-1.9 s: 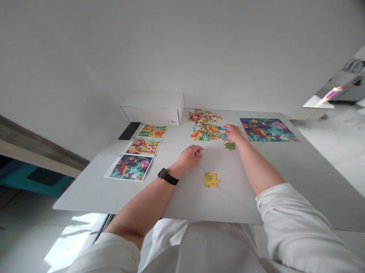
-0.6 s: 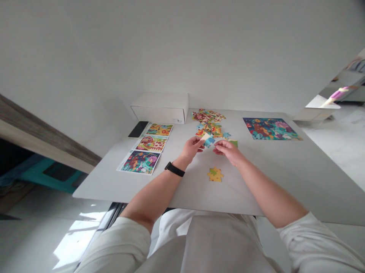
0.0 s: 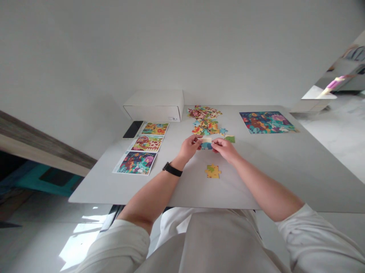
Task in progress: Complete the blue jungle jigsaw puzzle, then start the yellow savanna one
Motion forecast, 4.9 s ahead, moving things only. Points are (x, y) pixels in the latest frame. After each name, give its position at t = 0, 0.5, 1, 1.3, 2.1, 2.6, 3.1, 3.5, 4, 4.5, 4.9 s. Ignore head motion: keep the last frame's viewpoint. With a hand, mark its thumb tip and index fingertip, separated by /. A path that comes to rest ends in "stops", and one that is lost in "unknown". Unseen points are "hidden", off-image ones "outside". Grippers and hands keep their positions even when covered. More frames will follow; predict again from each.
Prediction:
light blue and green puzzle piece: hidden hidden hidden hidden hidden hidden hidden (217, 119) (228, 118) (213, 130) (211, 138)
left hand: (203, 140)/(203, 138) (204, 141)/(201, 139) (201, 141)/(199, 138) (201, 141)/(199, 137) (206, 144)/(208, 142) (205, 139)/(207, 134) (200, 137)/(202, 133) (198, 134)/(196, 132) (202, 136)/(205, 130) (205, 134)/(205, 137) (207, 138)/(206, 143)
right hand: (209, 144)/(211, 145) (209, 144)/(211, 145) (223, 136)/(221, 134) (229, 142)/(229, 136) (229, 142)/(227, 139) (230, 137)/(229, 134) (220, 122)/(217, 119) (217, 125)/(213, 121) (227, 122)/(227, 116) (218, 136)/(216, 124) (216, 141)/(211, 133)

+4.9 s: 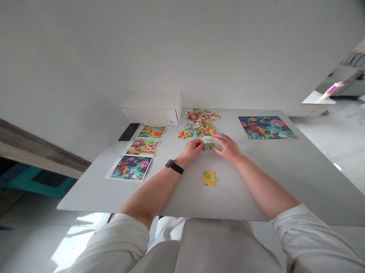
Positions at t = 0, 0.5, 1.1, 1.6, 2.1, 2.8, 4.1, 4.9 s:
blue and cream puzzle piece: (208, 145) (208, 145) (209, 145) (212, 146) (214, 145) (216, 145) (216, 145) (213, 145)
light blue and green puzzle piece: (209, 143) (221, 136) (219, 144) stops
left hand: (205, 144)/(204, 149) (204, 145)/(204, 145) (207, 153)/(210, 148) (209, 156)/(212, 150) (213, 158)/(217, 149) (216, 157)/(218, 148) stops
right hand: (214, 147)/(209, 138) (224, 141)/(220, 133) (224, 147)/(220, 144) (222, 148)/(218, 145) (223, 148)/(219, 146) (229, 148)/(224, 144) (227, 147)/(222, 146) (225, 148)/(220, 145)

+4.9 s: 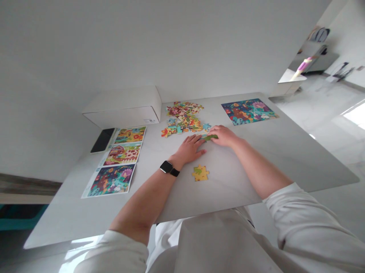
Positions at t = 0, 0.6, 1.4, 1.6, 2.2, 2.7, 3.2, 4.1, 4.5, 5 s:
yellow puzzle piece with red-orange leaves: hidden hidden (199, 123) (198, 124) (194, 137) (191, 143) (192, 144) (191, 144) (191, 144) (194, 147)
left hand: (204, 151)/(205, 141) (196, 142)/(197, 139) (184, 138)/(183, 132) (183, 136)/(183, 130) (189, 137)/(186, 139) (187, 145)/(183, 149) (185, 144)/(185, 148) (192, 150)/(187, 151) (191, 148)/(187, 151) (189, 147)/(186, 150)
right hand: (212, 139)/(207, 137) (207, 130)/(205, 130) (199, 127)/(197, 121) (201, 126)/(198, 119) (198, 140)/(195, 125) (194, 146)/(195, 147) (196, 146)/(198, 148) (196, 147)/(197, 150) (197, 145)/(197, 150) (199, 146)/(201, 151)

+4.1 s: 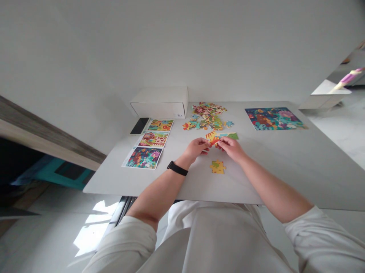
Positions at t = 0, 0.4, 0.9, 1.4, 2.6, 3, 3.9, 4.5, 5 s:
yellow puzzle piece with red-orange leaves: (213, 139) (213, 139) (215, 142) (218, 146) (223, 143) (230, 161) (228, 166) stops
left hand: (213, 144)/(208, 145) (212, 142)/(208, 145) (210, 141)/(207, 143) (217, 149)/(212, 151) (215, 157)/(214, 153) (212, 173)/(218, 161) (214, 172)/(220, 165) (214, 172)/(224, 167) (218, 158)/(217, 158)
right hand: (217, 142)/(217, 146) (218, 140)/(217, 145) (219, 142)/(220, 147) (219, 139)/(219, 143) (227, 148)/(222, 140) (234, 167)/(228, 161) (234, 172)/(229, 168) (235, 173)/(229, 169) (233, 152)/(228, 150)

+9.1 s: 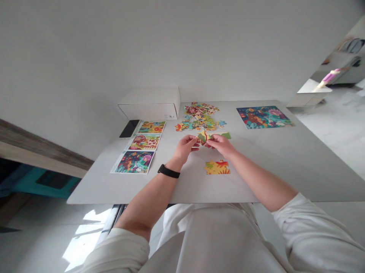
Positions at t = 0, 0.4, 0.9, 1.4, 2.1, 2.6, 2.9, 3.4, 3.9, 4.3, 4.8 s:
green puzzle piece with brown and yellow stripes: (203, 138) (205, 138) (205, 137) (233, 134) (229, 144) (229, 144) (228, 144) (228, 144) (227, 144) (229, 144) (229, 138)
left hand: (200, 137)/(196, 141) (202, 140)/(198, 143) (204, 142)/(199, 145) (209, 145)/(207, 146) (209, 145)/(206, 147) (209, 145)/(207, 147) (210, 145)/(207, 148) (213, 147)/(213, 143) (225, 149)/(225, 142) (224, 149)/(228, 140) (226, 141)/(223, 140)
right hand: (205, 142)/(208, 143) (207, 138)/(209, 142) (208, 144)/(206, 134) (236, 139)/(233, 133) (232, 147)/(227, 143) (232, 147)/(226, 144) (232, 147)/(226, 144) (232, 146)/(227, 142) (231, 148)/(227, 140) (233, 144)/(230, 138) (234, 140)/(233, 137)

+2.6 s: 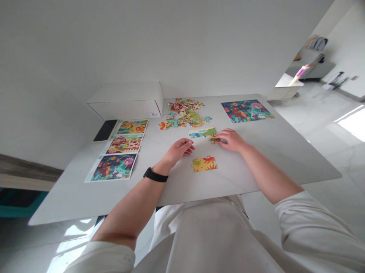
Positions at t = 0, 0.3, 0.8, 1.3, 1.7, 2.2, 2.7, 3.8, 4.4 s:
green puzzle piece with brown and yellow stripes: (215, 140) (215, 139) (214, 139) (213, 140) (215, 140) (214, 134) (215, 135) (218, 148) (218, 148)
left hand: (194, 142)/(193, 144) (195, 142)/(193, 145) (199, 143)/(199, 140) (212, 144)/(211, 137) (211, 145)/(214, 135) (212, 136)/(209, 136) (214, 140)/(210, 141) (213, 151)/(214, 144) (204, 131)/(204, 130)
right hand: (218, 142)/(213, 140) (218, 142)/(212, 139) (218, 142)/(213, 137) (218, 143)/(214, 136) (219, 139)/(216, 134) (219, 136)/(219, 132) (220, 135)/(219, 132) (221, 153)/(217, 145) (221, 142)/(219, 140)

